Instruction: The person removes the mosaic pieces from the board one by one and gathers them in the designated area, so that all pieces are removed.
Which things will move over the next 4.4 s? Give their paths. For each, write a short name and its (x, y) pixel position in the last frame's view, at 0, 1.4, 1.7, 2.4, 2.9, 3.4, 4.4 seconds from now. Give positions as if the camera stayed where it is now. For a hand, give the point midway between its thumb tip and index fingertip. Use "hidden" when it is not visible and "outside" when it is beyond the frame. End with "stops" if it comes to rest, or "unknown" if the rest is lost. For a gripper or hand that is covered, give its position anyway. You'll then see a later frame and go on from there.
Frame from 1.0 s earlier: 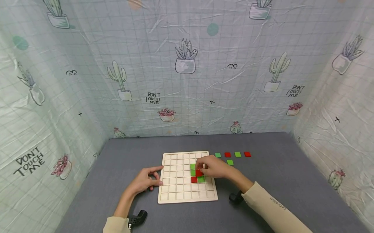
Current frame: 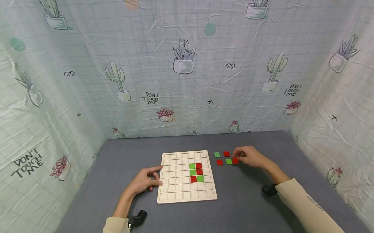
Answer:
right hand: (235, 159) (237, 163) (238, 162) (238, 163) (228, 160) (208, 160) (190, 167)

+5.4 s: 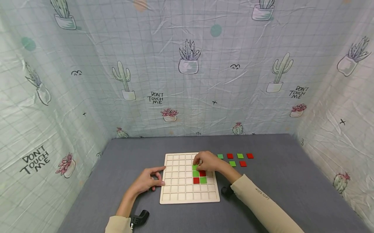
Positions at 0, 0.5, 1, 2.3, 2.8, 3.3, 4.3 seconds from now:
green square mosaic tile: (195, 168) (195, 168) (195, 167) (203, 165) (210, 163) (216, 163) (238, 160)
right hand: (194, 169) (194, 168) (194, 166) (202, 164) (209, 162) (216, 161) (237, 159)

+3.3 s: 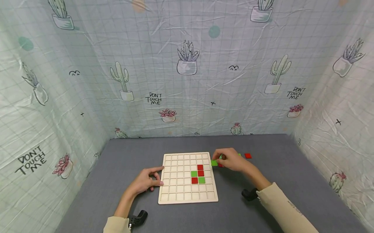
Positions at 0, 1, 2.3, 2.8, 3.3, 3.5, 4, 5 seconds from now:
green square mosaic tile: (214, 163) (236, 160) (253, 162) stops
right hand: (214, 162) (236, 159) (252, 161) (251, 163) stops

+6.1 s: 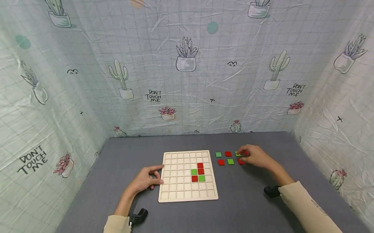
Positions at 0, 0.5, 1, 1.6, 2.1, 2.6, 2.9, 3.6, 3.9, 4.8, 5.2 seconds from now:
green square mosaic tile: (194, 172) (194, 172) (194, 172) (194, 172) (194, 172) (194, 171) (194, 172) (194, 171) (194, 171) (194, 171) (202, 167)
right hand: (238, 158) (224, 158) (211, 159) (200, 163) (195, 168) (194, 171) (194, 172) (194, 171) (194, 172) (193, 169) (202, 165)

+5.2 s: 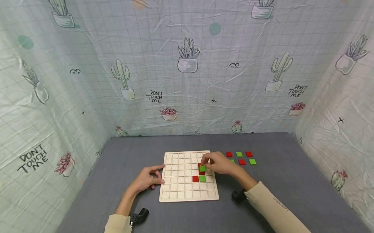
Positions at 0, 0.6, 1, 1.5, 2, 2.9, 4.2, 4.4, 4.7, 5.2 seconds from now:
green square mosaic tile: (203, 168) (223, 169) stops
right hand: (203, 167) (224, 168) (226, 169) (226, 171) (225, 171) (224, 173) (219, 171) (213, 170) (202, 171) (194, 177)

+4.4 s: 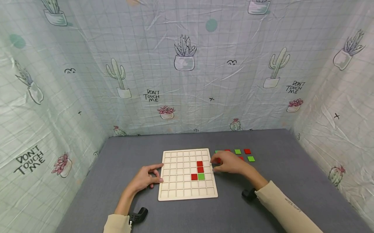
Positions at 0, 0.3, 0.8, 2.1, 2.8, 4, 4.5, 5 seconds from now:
red square mosaic tile: (194, 177) (194, 177) (194, 177) (193, 177) (194, 177) (214, 169) (232, 168) (233, 169)
right hand: (211, 168) (201, 170) (192, 176) (192, 178) (193, 177) (213, 168) (231, 166) (232, 167)

